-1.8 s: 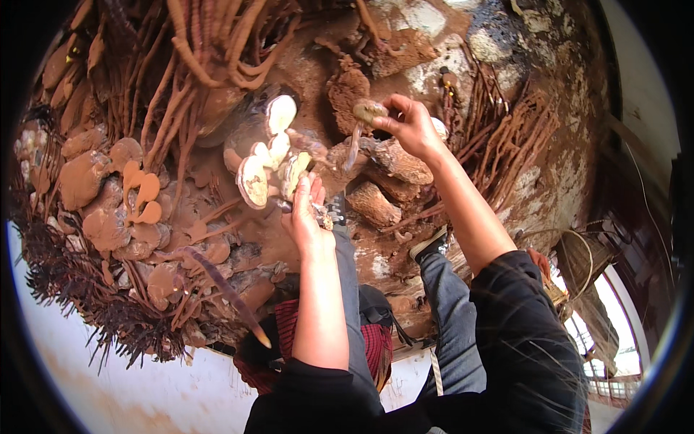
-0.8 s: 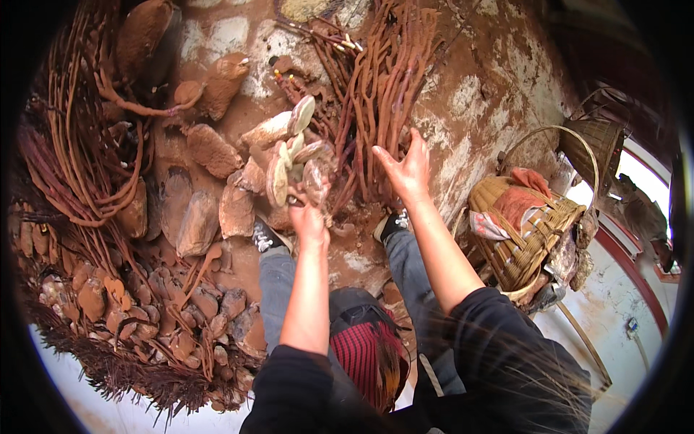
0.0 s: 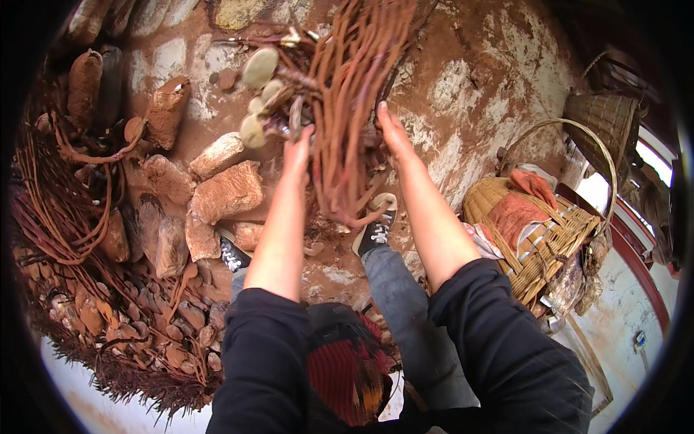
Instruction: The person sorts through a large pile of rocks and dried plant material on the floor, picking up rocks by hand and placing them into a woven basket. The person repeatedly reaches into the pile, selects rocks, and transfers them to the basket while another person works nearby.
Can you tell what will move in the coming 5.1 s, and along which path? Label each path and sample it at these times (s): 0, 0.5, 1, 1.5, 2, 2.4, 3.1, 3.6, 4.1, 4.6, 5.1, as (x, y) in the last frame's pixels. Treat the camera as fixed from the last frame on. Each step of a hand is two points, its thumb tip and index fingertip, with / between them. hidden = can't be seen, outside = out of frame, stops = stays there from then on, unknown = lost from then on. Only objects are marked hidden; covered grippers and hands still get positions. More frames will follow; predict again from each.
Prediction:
bunch of pale-capped mushrooms: (268, 100) (302, 79) (297, 82) (308, 79) (308, 79) (308, 79) hidden hidden hidden hidden hidden
bundle of long brown stalks: (352, 98) (390, 83) (385, 82) (399, 84) stops
empty woven basket with straps: (602, 132) (602, 132) (602, 132) (602, 132) (602, 132) (602, 132) (602, 132) (596, 75) (570, 61) outside (605, 48)
left hand: (314, 124)/(310, 128) (343, 113)/(303, 114) (327, 120)/(296, 125) (283, 219)/(275, 215) (396, 272)/(370, 290) (512, 285)/(500, 285) (616, 204)/(610, 195) (581, 111)/(582, 103) (566, 42)/(570, 47) (508, 20)/(511, 2) (589, 90)/(580, 51)
right hand: (382, 102)/(386, 111) (436, 82)/(439, 86) (414, 96)/(439, 92) (432, 146)/(453, 140) (417, 347)/(410, 354) (460, 313)/(454, 307) (452, 300)/(450, 289) (442, 353)/(432, 357) (537, 316)/(527, 316) (511, 322)/(494, 323) (486, 302)/(472, 300)

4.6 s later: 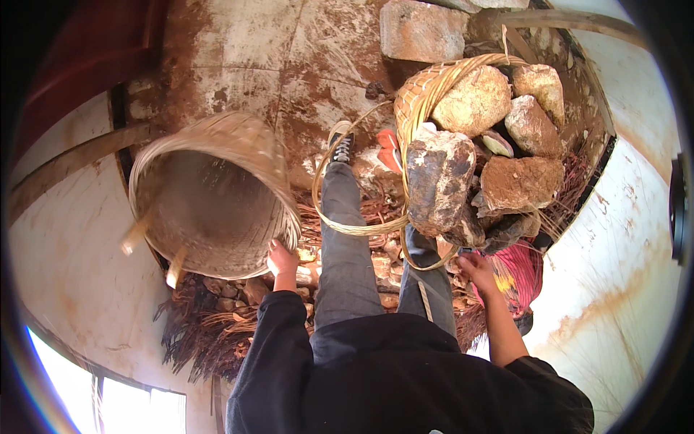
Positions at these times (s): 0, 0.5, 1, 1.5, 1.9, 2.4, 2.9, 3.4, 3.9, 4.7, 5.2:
woven basket full of rock-like blocks: (483, 150) (483, 150) (482, 152) (480, 151) (465, 142) (468, 146) (480, 159) (526, 153) outside hidden hidden
empty woven basket with straps: (215, 197) (212, 196) (241, 201) stops
left hand: (294, 251)/(273, 238) (297, 245)/(275, 245) (367, 142)/(370, 148) (365, 133)/(370, 134) (395, 81)/(371, 73) (419, 73)/(391, 75) (428, 88)/(401, 95) (411, 58)/(370, 82) unknown
right hand: (461, 260)/(460, 257) (446, 251)/(448, 244) (460, 251)/(465, 246) (516, 203)/(511, 201) (478, 185)/(477, 180) (476, 198)/(475, 198) (504, 210)/(497, 210) (574, 197)/(561, 194) (607, 83)/(591, 77) (619, 58)/(604, 43) (615, 61)/(603, 53)

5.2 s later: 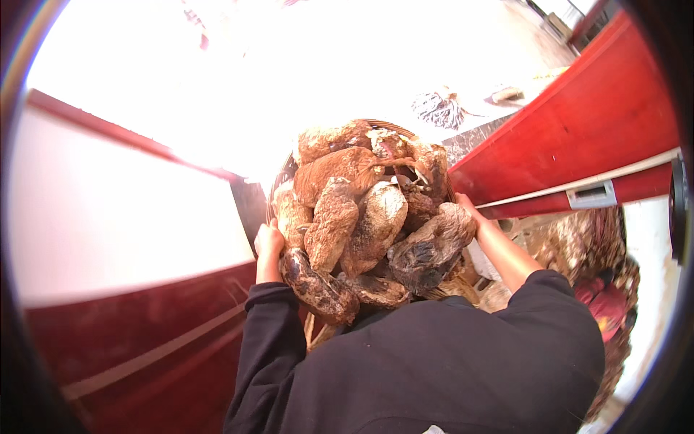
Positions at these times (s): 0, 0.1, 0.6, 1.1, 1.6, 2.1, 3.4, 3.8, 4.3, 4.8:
left hand: (275, 217)/(269, 228) (277, 221)/(270, 232) (278, 221)/(273, 233) (267, 198)/(260, 209) (233, 192)/(226, 197) (479, 347)/(477, 335) (598, 339)/(598, 332) (599, 351)/(599, 345) (595, 361)/(595, 356) (561, 376)/(561, 364)
right hand: (442, 196)/(436, 200) (440, 205)/(436, 204) (448, 201)/(441, 200) (434, 227)/(435, 223) (425, 220)/(422, 226) (460, 382)/(458, 383) (523, 425)/(520, 425) (549, 414)/(546, 414) (534, 417)/(532, 418) (517, 423)/(508, 424)

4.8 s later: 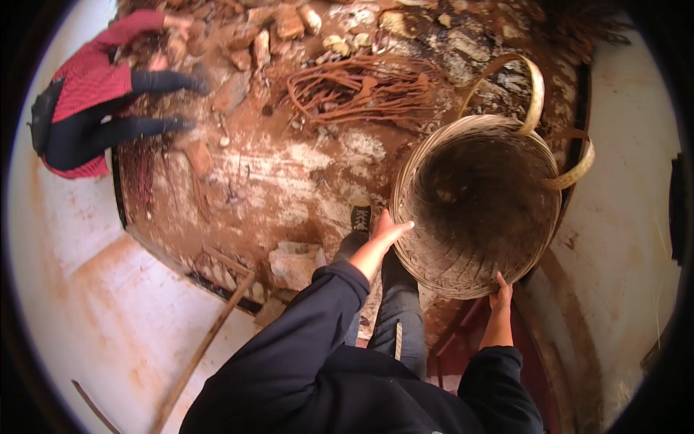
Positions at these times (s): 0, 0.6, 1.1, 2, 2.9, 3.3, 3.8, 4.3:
bunch of pale-capped mushrooms: (344, 44) (344, 44) (344, 44) (344, 44) (344, 44) (344, 44) (345, 55) (375, 79)
bundle of long brown stalks: (363, 92) (363, 92) (363, 92) (363, 92) (363, 92) (363, 92) (370, 110) (371, 125)
empty woven basket with straps: (477, 206) (326, 212) (225, 206) (239, 215) stops
small dark mushroom pieces: hidden hidden (309, 177) (336, 173) (325, 172) (333, 98) (371, 111) hidden
left hand: (408, 222)/(391, 209) (290, 307)/(284, 296) (242, 274)/(242, 277) (334, 177)/(333, 173) (358, 179)/(355, 173) (371, 133)/(368, 137) (324, 46)/(313, 58) (359, 68)/(347, 76)
right hand: (500, 272)/(504, 268) (440, 257)/(440, 234) (248, 193)/(259, 180) (380, 168)/(382, 166) (359, 201)/(366, 193) (358, 148)/(355, 148) (369, 142)/(365, 141) (376, 133)/(369, 124)

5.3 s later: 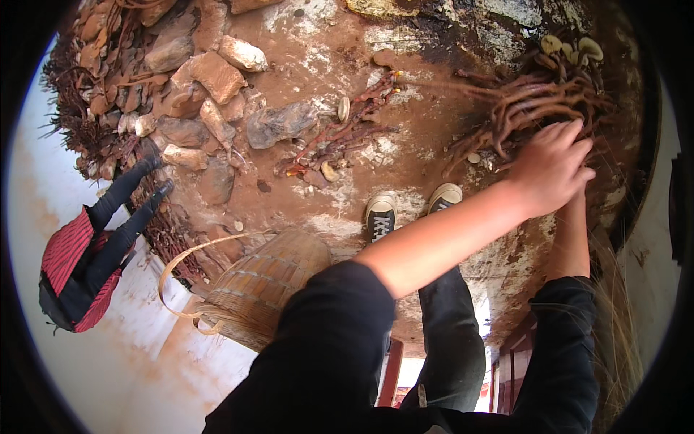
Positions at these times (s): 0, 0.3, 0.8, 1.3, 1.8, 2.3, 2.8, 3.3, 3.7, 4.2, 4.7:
small bunch of dark red stalks: (345, 125) (345, 125) (345, 125) (363, 158) (549, 144) (567, 141) (567, 141) (567, 141) (567, 141) hidden hidden
grey block with brown mushroom cap: (280, 124) (280, 124) (237, 160) (199, 194) (221, 240) (241, 329) (212, 349) hidden hidden hidden hidden
left hand: (589, 177)/(581, 138) (303, 130)/(304, 103) (268, 169)/(253, 151) (242, 193)/(227, 173) (291, 220)/(280, 187) (307, 305)/(295, 271) (259, 333)/(239, 321) (294, 356)/(305, 361) (208, 337)/(220, 342) (172, 218)/(182, 220) (198, 145)/(191, 163)
right hand: (578, 151)/(564, 142) (554, 197)/(543, 201) (367, 159)/(365, 126) (361, 157)/(354, 144) (477, 209)/(491, 147) (287, 333)/(302, 270) (396, 308)/(408, 299) outside outside (466, 297)/(543, 256) (192, 127)/(201, 94)

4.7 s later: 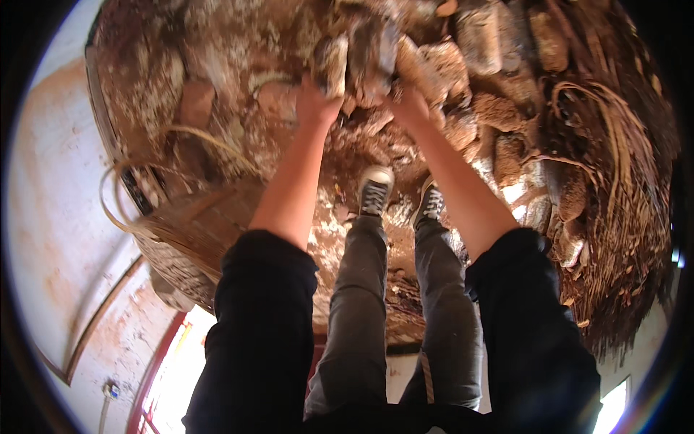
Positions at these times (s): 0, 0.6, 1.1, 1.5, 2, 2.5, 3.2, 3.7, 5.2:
pale tan rock-like block: (331, 65) (332, 147) (214, 314) hidden hidden hidden hidden hidden hidden
dark grey-brown rock-like block: (372, 60) (381, 105) (170, 322) hidden hidden hidden hidden hidden hidden
grey and rust rock-like block: (279, 100) (279, 100) (279, 100) (279, 100) (279, 100) (288, 108) (230, 260) (193, 288) hidden
rough brown rock-like block: (435, 139) (435, 139) (435, 139) (435, 139) (408, 60) (416, 73) (341, 140) (179, 259) hidden
large brown rock-like block: hidden (325, 59) (325, 59) (325, 59) (325, 59) (325, 59) (325, 59) (325, 59) (308, 227)
dark brown rock-like block: hidden hidden (428, 143) (428, 143) (428, 143) (428, 143) (428, 143) (428, 143) (363, 202)
left hand: (341, 95)/(302, 71) (354, 187)/(334, 158) (220, 318)/(238, 323) (251, 297)/(254, 288) (284, 138)/(273, 152) (297, 94)/(293, 120) (248, 290)/(274, 249) (211, 306)/(209, 297) (319, 270)/(288, 228)
right hand: (373, 95)/(406, 87) (394, 118)/(400, 104) (197, 331)/(195, 305) (286, 253)/(281, 241) (389, 84)/(423, 50) (397, 87)/(431, 55) (275, 212)/(305, 130) (180, 290)/(172, 262) (351, 245)/(360, 200)

